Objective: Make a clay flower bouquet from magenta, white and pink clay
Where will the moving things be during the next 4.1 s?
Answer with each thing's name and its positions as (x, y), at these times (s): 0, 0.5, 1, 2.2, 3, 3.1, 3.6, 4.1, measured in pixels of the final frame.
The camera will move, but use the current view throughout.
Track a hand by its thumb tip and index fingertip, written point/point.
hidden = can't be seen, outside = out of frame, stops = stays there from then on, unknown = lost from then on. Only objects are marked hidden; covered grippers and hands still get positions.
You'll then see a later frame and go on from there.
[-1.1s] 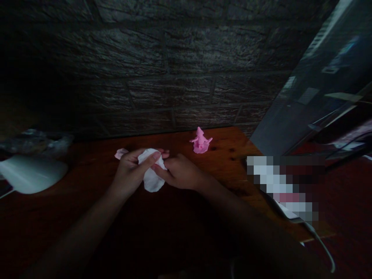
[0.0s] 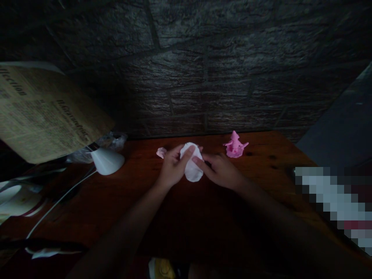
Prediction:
flattened white clay piece: (192, 161) (201, 154) (200, 155) (204, 146) (206, 143) (205, 143) (200, 145) (202, 148)
left hand: (198, 148)/(200, 149) (200, 152)/(193, 167) (197, 152)/(191, 166) (199, 151)/(193, 160) (198, 153)/(195, 168) (197, 153)/(194, 167) (194, 152)/(195, 163) (195, 152)/(197, 153)
right hand: (194, 160)/(199, 170) (202, 149)/(207, 161) (200, 149)/(206, 162) (194, 156)/(201, 168) (198, 149)/(203, 171) (197, 150)/(202, 172) (197, 153)/(200, 161) (199, 150)/(198, 155)

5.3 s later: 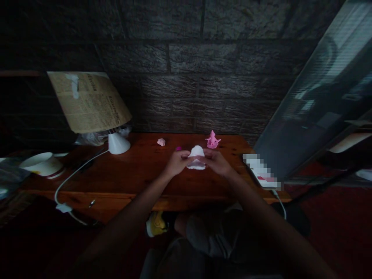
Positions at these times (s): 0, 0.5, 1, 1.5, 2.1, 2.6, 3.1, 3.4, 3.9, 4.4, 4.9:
flattened white clay piece: (197, 157) (202, 157) (203, 159) (204, 160) (202, 162) (200, 164) (202, 163) (201, 163) (206, 159) (207, 158) (209, 163)
left hand: (198, 156)/(193, 161) (200, 158)/(197, 155) (201, 159)/(195, 165) (204, 163)/(197, 164) (202, 161)/(201, 161) (202, 162)/(202, 156) (202, 160)/(201, 156) (201, 159)/(200, 156) (208, 156)/(204, 158) (210, 157)/(207, 156) (211, 165)/(206, 163)
right hand: (196, 158)/(195, 155) (202, 158)/(201, 158) (202, 158)/(201, 157) (204, 156)/(202, 157) (203, 159)/(201, 160) (203, 162)/(199, 163) (204, 160)/(200, 156) (203, 160)/(200, 160) (205, 159)/(204, 156) (207, 156)/(206, 155) (208, 163)/(205, 160)

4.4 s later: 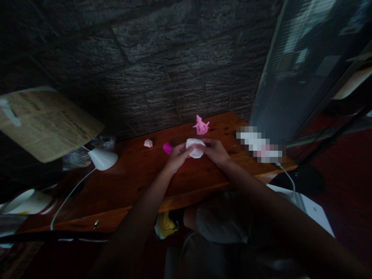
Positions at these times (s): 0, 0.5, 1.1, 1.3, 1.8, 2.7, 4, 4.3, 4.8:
left hand: (196, 146)/(196, 145) (200, 154)/(196, 153) (198, 149)/(197, 147) (198, 152)/(196, 143) (200, 148)/(201, 146) (198, 148)/(195, 148) (196, 142)/(194, 151) (196, 142)/(195, 155) (194, 142)/(196, 156)
right hand: (193, 146)/(193, 144) (196, 153)/(194, 150) (197, 150)/(192, 141) (195, 152)/(190, 143) (197, 146)/(194, 141) (196, 146)/(195, 141) (198, 142)/(197, 138) stops

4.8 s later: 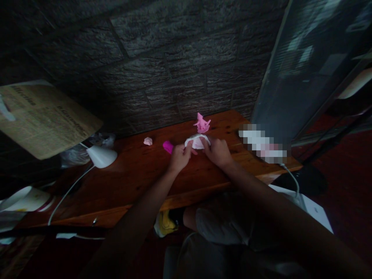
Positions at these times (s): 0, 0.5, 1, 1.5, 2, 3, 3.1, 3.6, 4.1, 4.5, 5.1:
left hand: (194, 141)/(196, 155) (195, 143)/(197, 161) (197, 143)/(198, 157) (198, 144)/(193, 161) (197, 143)/(196, 158) (195, 143)/(193, 152) (195, 143)/(193, 152) (193, 143)/(193, 153) (193, 142)/(193, 144) stops

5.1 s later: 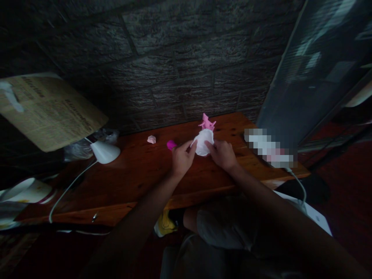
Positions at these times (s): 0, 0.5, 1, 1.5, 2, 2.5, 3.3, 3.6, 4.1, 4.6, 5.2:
flattened white clay piece: (203, 143) (203, 145) (203, 146) (202, 148) (201, 149) (202, 151) (201, 151) (200, 152) (199, 153) (199, 152) (202, 155)
left hand: (196, 143)/(198, 145) (195, 143)/(197, 140) (196, 143)/(198, 140) (200, 144)/(199, 141) (201, 145)/(198, 136) (201, 146)/(200, 139) (200, 146)/(199, 138) stops
right hand: (205, 143)/(207, 151) (204, 143)/(204, 146) (203, 143)/(201, 141) (205, 143)/(202, 143) (203, 145)/(202, 146) (201, 147)/(202, 150) (203, 145)/(203, 149) (201, 146)/(200, 147) (203, 146)/(199, 142) (202, 146)/(199, 146) (204, 146)/(201, 148)

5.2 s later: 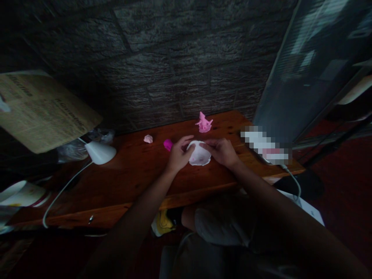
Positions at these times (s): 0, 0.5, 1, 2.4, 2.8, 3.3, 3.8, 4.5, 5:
flattened white clay piece: (199, 153) (194, 148) (198, 148) (199, 154) (200, 153) (200, 147) (204, 149) (200, 147) (200, 147)
left hand: (195, 145)/(195, 140) (186, 143)/(185, 136) (192, 143)/(194, 142) (197, 145)/(198, 144) (197, 144)/(198, 143) (201, 136)/(202, 135) (205, 144)/(204, 140) (202, 142)/(201, 137) (199, 140)/(200, 136)
right hand: (201, 144)/(198, 147) (199, 145)/(198, 144) (203, 142)/(200, 142) (201, 147)/(196, 147) (200, 145)/(198, 142) (203, 138)/(202, 139) (203, 140)/(205, 139) (203, 141)/(202, 141) (205, 142)/(205, 145)

